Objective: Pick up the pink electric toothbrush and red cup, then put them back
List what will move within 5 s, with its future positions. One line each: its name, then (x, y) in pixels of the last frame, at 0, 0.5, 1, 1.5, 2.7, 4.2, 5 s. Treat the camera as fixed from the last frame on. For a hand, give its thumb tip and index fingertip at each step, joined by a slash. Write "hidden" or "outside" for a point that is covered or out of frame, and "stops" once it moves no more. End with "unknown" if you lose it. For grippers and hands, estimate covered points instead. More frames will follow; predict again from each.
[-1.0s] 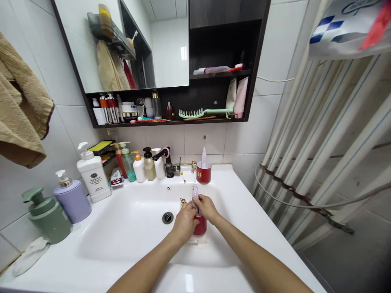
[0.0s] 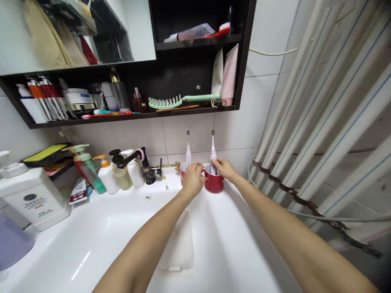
pink and blue electric toothbrush: (188, 155) (186, 181) (178, 211) (175, 241) (160, 257) (163, 259) (179, 228)
red cup with gold ornament: (186, 173) (185, 203) (176, 244) (174, 238) stops
white toothbrush head: (188, 137) (187, 154) (177, 181) (150, 191) (134, 209) (139, 201) (178, 179)
left hand: (206, 178)/(205, 168) (183, 210)/(184, 205) (172, 255)/(174, 251) (146, 223)/(153, 217) (140, 221)/(139, 223) (142, 211)/(143, 214) (173, 181)/(167, 182)
right hand: (212, 159)/(211, 162) (191, 192)/(192, 184) (173, 222)/(173, 219) (163, 238)/(161, 238) (149, 274)/(148, 262) (157, 273)/(155, 276) (179, 243)/(173, 233)

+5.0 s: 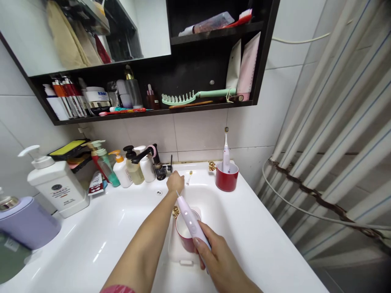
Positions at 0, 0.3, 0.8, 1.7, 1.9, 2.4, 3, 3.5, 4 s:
pink and blue electric toothbrush: (192, 225) (193, 226) (171, 292) outside outside (165, 291) (187, 200) (189, 202) (201, 159)
red cup with gold ornament: (187, 231) (187, 231) (187, 231) (187, 231) (187, 231) (187, 231) (186, 239) (193, 235) (201, 179)
toothbrush head with yellow bristles: (176, 178) (177, 177) (149, 199) (149, 206) (151, 204) (152, 197) (203, 153) (193, 171) (205, 137)
left hand: (184, 178)/(179, 179) (179, 180)/(176, 181) (159, 205)/(157, 210) (157, 223)/(157, 227) (159, 222)/(160, 226) (159, 215)/(160, 220) (176, 239)/(178, 226) (186, 236)/(189, 231) (198, 179)/(200, 178)
right hand: (195, 239)/(187, 228) (195, 238)/(189, 225) outside/(168, 281) outside outside (161, 285)/(162, 285) (184, 197)/(185, 196) (187, 204)/(186, 210) (200, 164)/(200, 162)

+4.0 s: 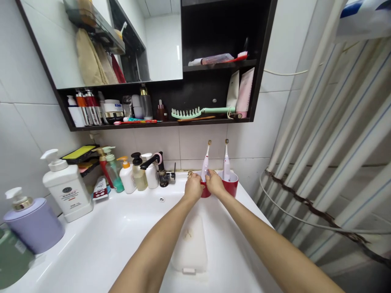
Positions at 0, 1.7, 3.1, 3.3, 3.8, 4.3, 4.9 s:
pink electric toothbrush: (227, 165) (227, 165) (169, 214) (176, 230) (181, 240) (175, 247) (174, 244)
red cup with gold ornament: (230, 184) (224, 190) (190, 239) (191, 233) stops
white toothbrush head: (227, 146) (227, 146) (139, 185) (143, 188) (152, 204) (148, 207) (146, 208)
left hand: (202, 186)/(204, 185) (183, 197)/(194, 225) (152, 200)/(151, 197) (156, 210)/(157, 206) (158, 216)/(163, 216) (155, 215)/(156, 217) (153, 215)/(155, 216)
right hand: (203, 172)/(203, 170) (219, 178)/(221, 188) (189, 247)/(191, 250) (191, 247)/(191, 241) (182, 268)/(182, 263) (175, 278)/(180, 284) (175, 277)/(176, 277)

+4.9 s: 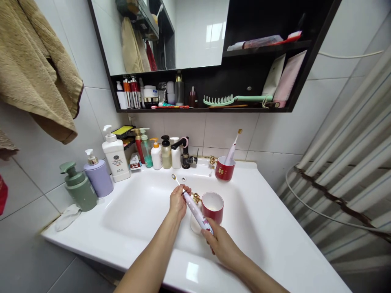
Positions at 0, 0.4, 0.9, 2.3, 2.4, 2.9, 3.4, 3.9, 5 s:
pink electric toothbrush: (197, 212) (199, 214) (230, 197) (217, 223) (216, 226) (215, 239) (213, 240) (213, 237) (208, 225)
white toothbrush head: (176, 180) (178, 181) hidden (202, 167) stops
white toothbrush head: hidden hidden hidden (189, 172) (188, 174) (184, 184) (186, 182) (187, 181) (189, 177)
left hand: (183, 185)/(184, 187) (185, 187)/(186, 187) (202, 173)/(201, 174) (195, 177)/(195, 181) (195, 179)/(194, 183) (194, 187)/(193, 189) (195, 187)/(196, 190) (196, 189)/(196, 191) (197, 185)/(200, 192)
right hand: (202, 228)/(202, 229) (205, 228)/(205, 234) (233, 206)/(227, 205) (221, 230)/(215, 233) (220, 235)/(216, 239) (218, 249)/(212, 247) (216, 247)/(211, 249) (215, 243)/(214, 250) (210, 240)/(207, 241)

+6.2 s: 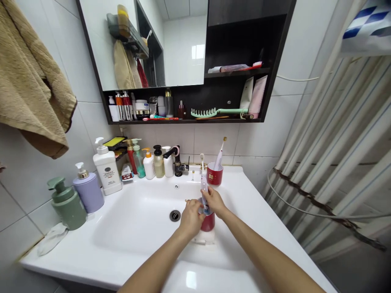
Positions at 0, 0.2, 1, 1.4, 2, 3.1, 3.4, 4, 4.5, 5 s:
pink electric toothbrush: (205, 189) (204, 192) (245, 162) (243, 160) (237, 159) stops
pink and blue electric toothbrush: (219, 159) (219, 159) (219, 159) (219, 159) (216, 173) (211, 218) (203, 224) (199, 222) (203, 226) (213, 208)
red cup with gold ornament: (208, 219) (209, 220) (245, 186) (243, 181) (235, 176) stops
red cup with gold ornament: (214, 174) (214, 174) (214, 174) (214, 174) (212, 188) (204, 210) stops
white toothbrush head: (202, 162) (201, 168) (246, 143) (243, 144) (237, 142) stops
toothbrush head with yellow bristles: (224, 142) (224, 142) (224, 142) (224, 142) (223, 152) (193, 177) (180, 184) (178, 184) (173, 181) (202, 173)
left hand: (202, 215)/(205, 210) (204, 220)/(208, 219) (244, 185)/(246, 184) (239, 177)/(244, 173) (213, 189)/(214, 189) (193, 189)/(196, 189) (188, 192)/(190, 193) (185, 192)/(186, 192) (182, 188)/(184, 188) (203, 177)/(203, 175)
right hand: (202, 189)/(203, 191) (202, 194)/(204, 200) (241, 165)/(240, 171) (239, 164)/(238, 165) (234, 171)/(232, 168) (203, 203)/(203, 210) (197, 217)/(196, 222) (196, 220)/(193, 220) (200, 220)/(197, 224) (214, 208)/(209, 204)

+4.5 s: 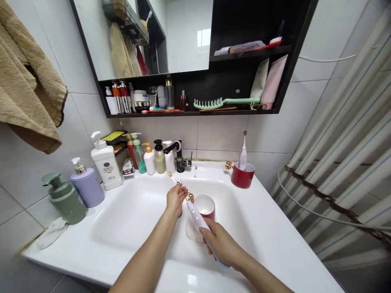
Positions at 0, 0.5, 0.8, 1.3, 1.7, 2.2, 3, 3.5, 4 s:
pink and blue electric toothbrush: (203, 228) (217, 207) (217, 205) (217, 215) (209, 227) (211, 226) (214, 223) (210, 216) (205, 191)
red cup with gold ornament: (205, 209) (205, 209) (205, 209) (205, 209) (205, 209) (205, 209) (205, 209) (205, 209) (208, 217)
white toothbrush head: (195, 170) (195, 170) (194, 169) (190, 168) (186, 178) (188, 177) (192, 176) (197, 173) (202, 164)
toothbrush head with yellow bristles: (173, 178) (205, 170) (203, 171) (203, 171) (203, 171) (203, 171) (203, 171) (203, 171) hidden
left hand: (182, 186)/(184, 186) (206, 174)/(206, 172) (204, 173)/(201, 172) (197, 174)/(196, 176) (191, 181)/(192, 184) (194, 183)/(196, 186) (200, 183)/(200, 186) (199, 180)/(200, 182) (202, 219)/(207, 218)
right hand: (201, 223)/(197, 226) (217, 210)/(211, 205) (218, 209)/(210, 206) (215, 212)/(209, 212) (206, 219)/(204, 225) (207, 217)/(203, 223) (210, 213)/(207, 220) (209, 203)/(206, 209) (202, 191)/(204, 197)

